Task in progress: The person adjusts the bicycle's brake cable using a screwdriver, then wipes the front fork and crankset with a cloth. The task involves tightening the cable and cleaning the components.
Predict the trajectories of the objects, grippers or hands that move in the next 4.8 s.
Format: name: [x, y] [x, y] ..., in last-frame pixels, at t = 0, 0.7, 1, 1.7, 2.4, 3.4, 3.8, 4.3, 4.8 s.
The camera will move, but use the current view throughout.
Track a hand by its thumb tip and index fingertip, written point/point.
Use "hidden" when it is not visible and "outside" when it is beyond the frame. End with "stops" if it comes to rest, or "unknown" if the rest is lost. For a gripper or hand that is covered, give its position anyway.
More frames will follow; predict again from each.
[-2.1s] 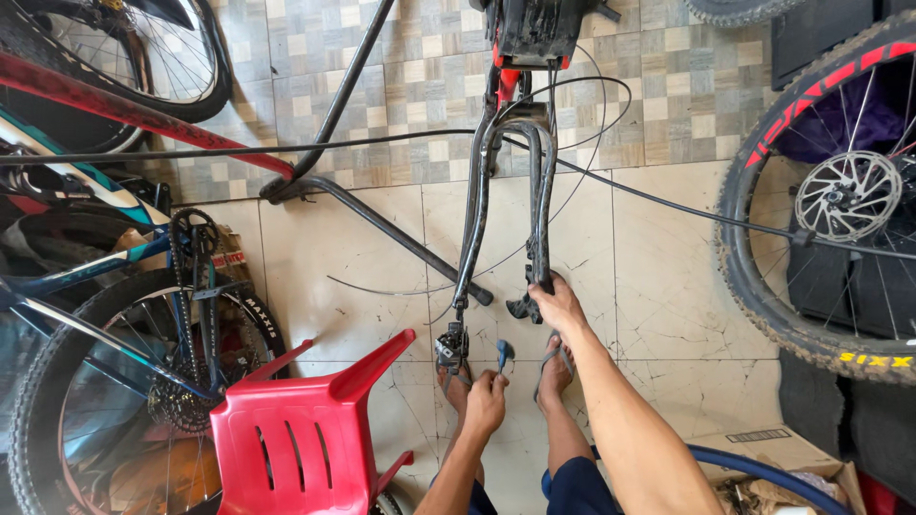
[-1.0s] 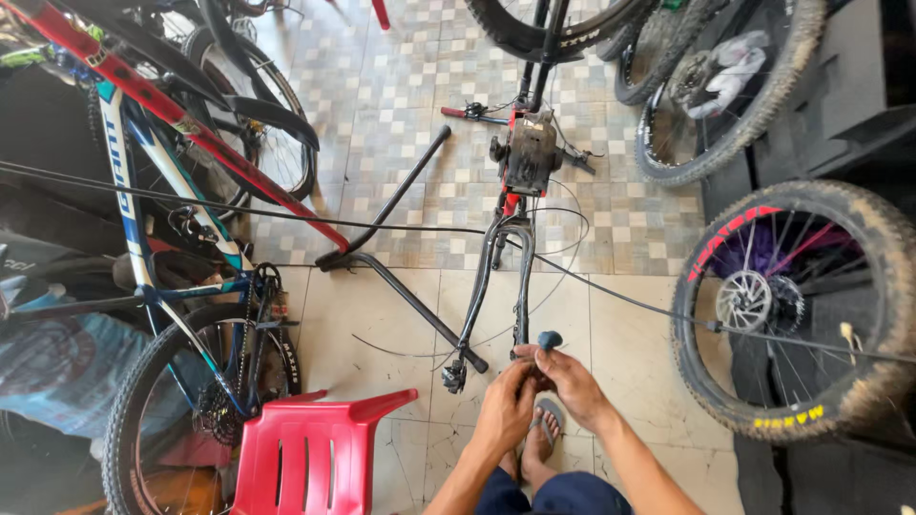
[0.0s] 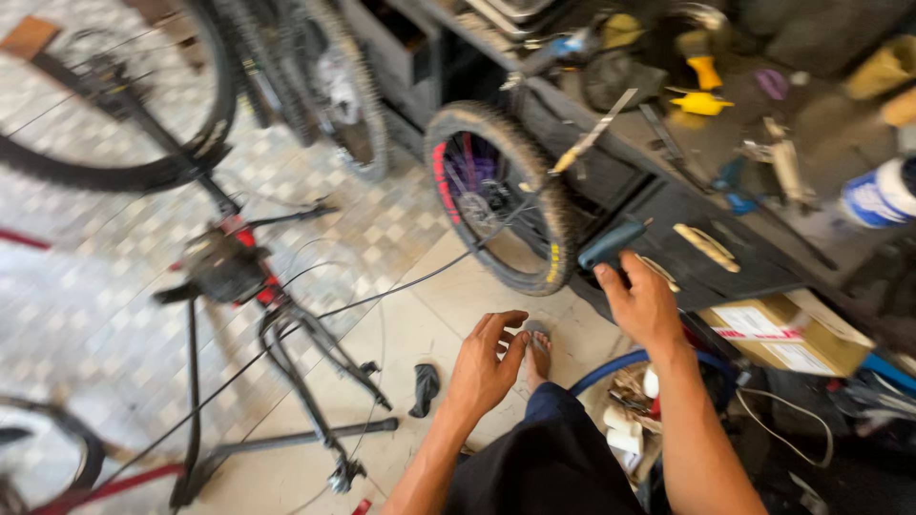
blue-handled screwdriver: [611, 243] [764, 228] hidden hidden hidden hidden hidden hidden hidden
thin black brake cable: [370, 310] [370, 310] [370, 310] [370, 310] [371, 266] [471, 367] [449, 381] [553, 418] [396, 248]
left hand: [524, 334]/[524, 314] [537, 255]/[534, 243] [444, 329]/[440, 321] [310, 430]/[309, 422] [375, 338]/[380, 334] [461, 478]/[473, 488] [443, 410]/[460, 425] [470, 450]/[474, 471] outside
right hand: [601, 265]/[615, 268] [763, 235]/[767, 220] [672, 181]/[675, 166] [351, 307]/[335, 285] [319, 352]/[319, 338] [410, 331]/[411, 342] [464, 455]/[460, 409] [591, 344]/[580, 354] [540, 353]/[552, 327]

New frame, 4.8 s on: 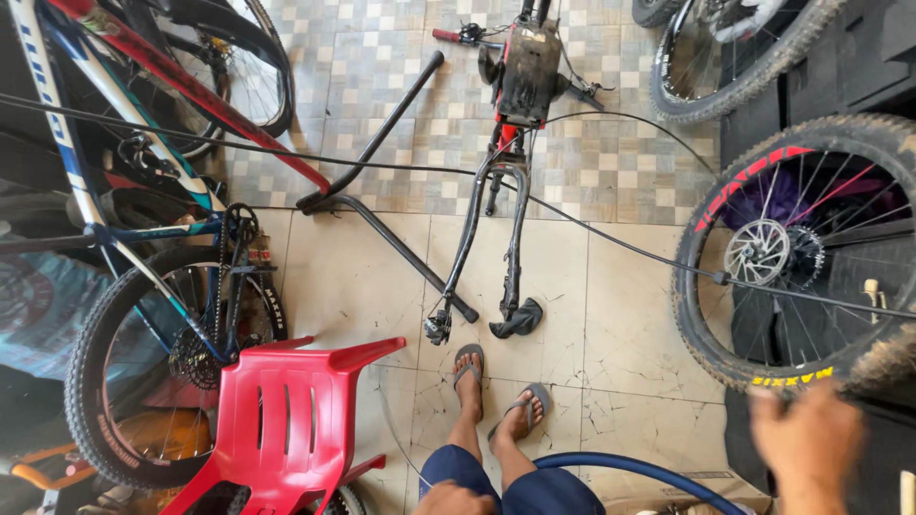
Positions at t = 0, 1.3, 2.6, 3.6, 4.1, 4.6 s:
thin black brake cable: [687, 146] [696, 354] [534, 251] [605, 185] [642, 145] hidden
left hand: [494, 514]/[478, 505] [516, 344]/[513, 338] [509, 175]/[517, 183] [514, 177]/[510, 152] [522, 186]/[524, 165] [504, 158]/[506, 137]
right hand: [735, 381]/[772, 373] [553, 382]/[550, 364] [520, 252]/[525, 226] [580, 253]/[581, 236] [607, 211]/[602, 196] unknown

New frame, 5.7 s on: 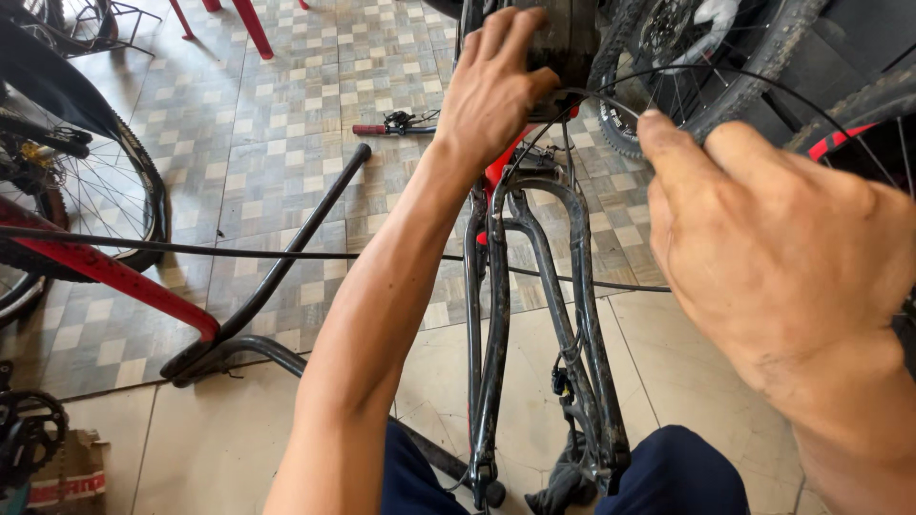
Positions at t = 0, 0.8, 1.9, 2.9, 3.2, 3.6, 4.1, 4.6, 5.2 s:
thin black brake cable: [618, 106] [642, 124] [643, 105] [608, 165] [612, 143] [583, 104] [755, 210] [788, 176] [568, 118]
left hand: [543, 86]/[550, 81] [555, 76]/[564, 70] [544, 73]/[552, 66] [518, 98]/[540, 90] [524, 100]/[539, 94] [530, 89]/[534, 87] [526, 86]/[556, 73] [557, 210]/[514, 170] [536, 229]/[514, 203]
right hand: [666, 174]/[655, 125] [707, 199]/[692, 144] [707, 168]/[690, 116] [656, 252]/[645, 198] [671, 210]/[659, 165] [624, 138]/[607, 111] [590, 127]/[588, 125] [623, 112]/[602, 110] [627, 116]/[600, 110]

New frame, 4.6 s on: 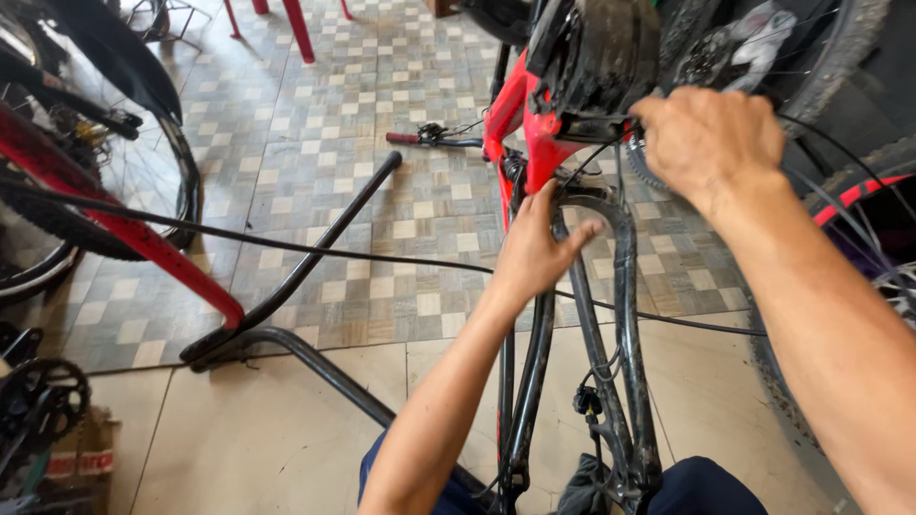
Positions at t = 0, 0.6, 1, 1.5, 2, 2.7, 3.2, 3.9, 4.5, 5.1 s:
thin black brake cable: [823, 193] [607, 122] [580, 140] [584, 136] [651, 353] [716, 380] [736, 420] [690, 365] [693, 414] [689, 372]
left hand: [586, 212]/[546, 170] [562, 231]/[541, 204] [556, 234]/[534, 207] [554, 233]/[531, 206] [495, 211]/[533, 208] [548, 339]/[543, 398] [656, 425]/[609, 461] [533, 271]/[556, 291] [694, 454]/[635, 382] [583, 307]/[546, 304]
right hand: [661, 121]/[639, 118] [667, 124]/[638, 117] [636, 153]/[621, 146] [646, 157]/[620, 142] [750, 433]/[725, 395] [777, 380]/[810, 366] [818, 430]/[839, 403] [746, 378]/[775, 365] [724, 414]/[744, 382] [765, 364]/[791, 341]

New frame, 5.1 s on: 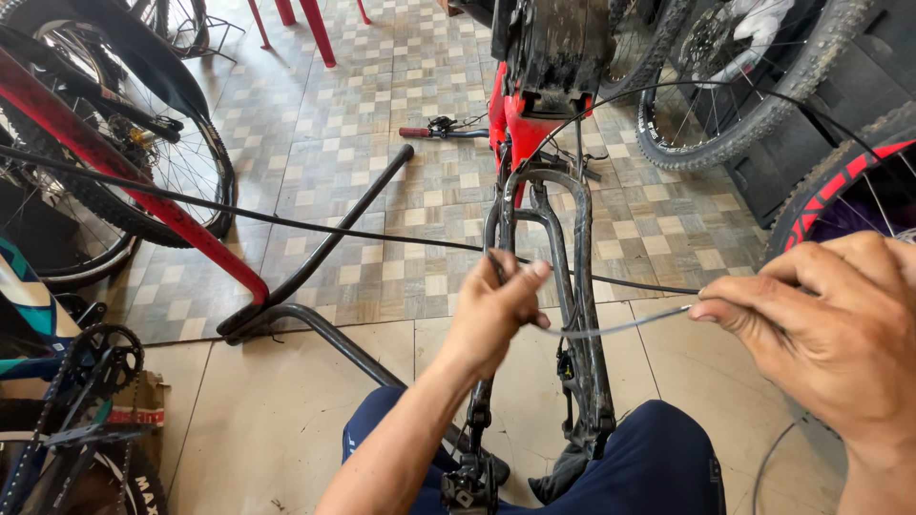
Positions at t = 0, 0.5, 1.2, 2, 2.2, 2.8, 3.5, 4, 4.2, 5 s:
thin black brake cable: [637, 322] [682, 272] [691, 292] [638, 274] [639, 295] [650, 315] [629, 329] [633, 298] [656, 287] [698, 287]
left hand: [546, 268]/[516, 268] [578, 300]/[540, 242] [601, 304]/[524, 316] [575, 278]/[541, 294] [594, 297]/[529, 316] [632, 345]/[562, 382] [569, 345]/[502, 342] [582, 324]/[514, 321] [616, 312]/[537, 312] [569, 219]/[553, 186]
right hand: [700, 309]/[721, 286] [784, 271]/[791, 273] [788, 283]/[793, 286] [694, 281]/[710, 274] [675, 294]/[685, 289] [667, 300]/[661, 299] [667, 328]/[678, 299] [673, 286]/[689, 252] [688, 278]/[701, 246] [800, 343]/[823, 335]

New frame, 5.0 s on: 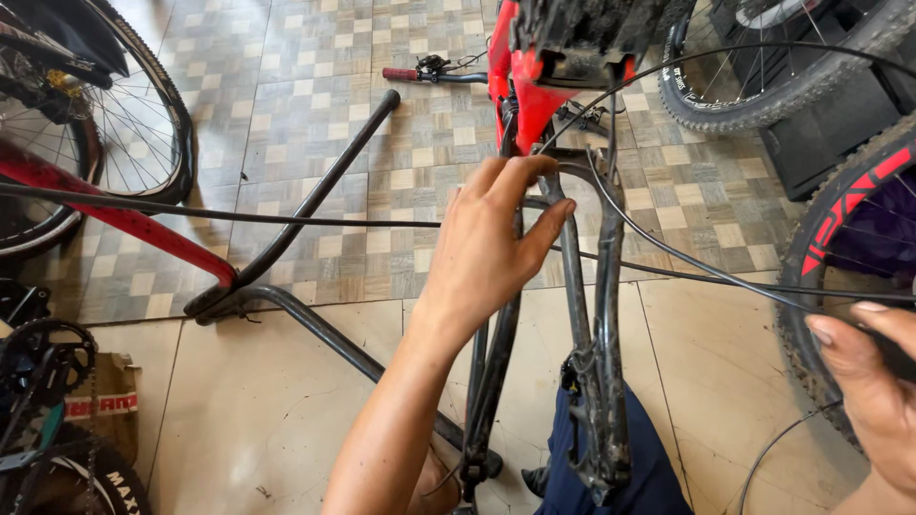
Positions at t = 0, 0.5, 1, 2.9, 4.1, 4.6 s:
thin black brake cable: [716, 272] [754, 215] [738, 270] [781, 329] [732, 230] [697, 22]
left hand: [576, 211]/[557, 166] [586, 210]/[579, 142] [613, 220]/[581, 172] [723, 372]/[613, 343] [675, 265]/[612, 270] [544, 160]/[524, 101]
right hand: [828, 346]/[857, 339] [869, 282]/[874, 271] [870, 270]/[843, 251] [862, 249]/[848, 224] [784, 220]/[793, 188] outside

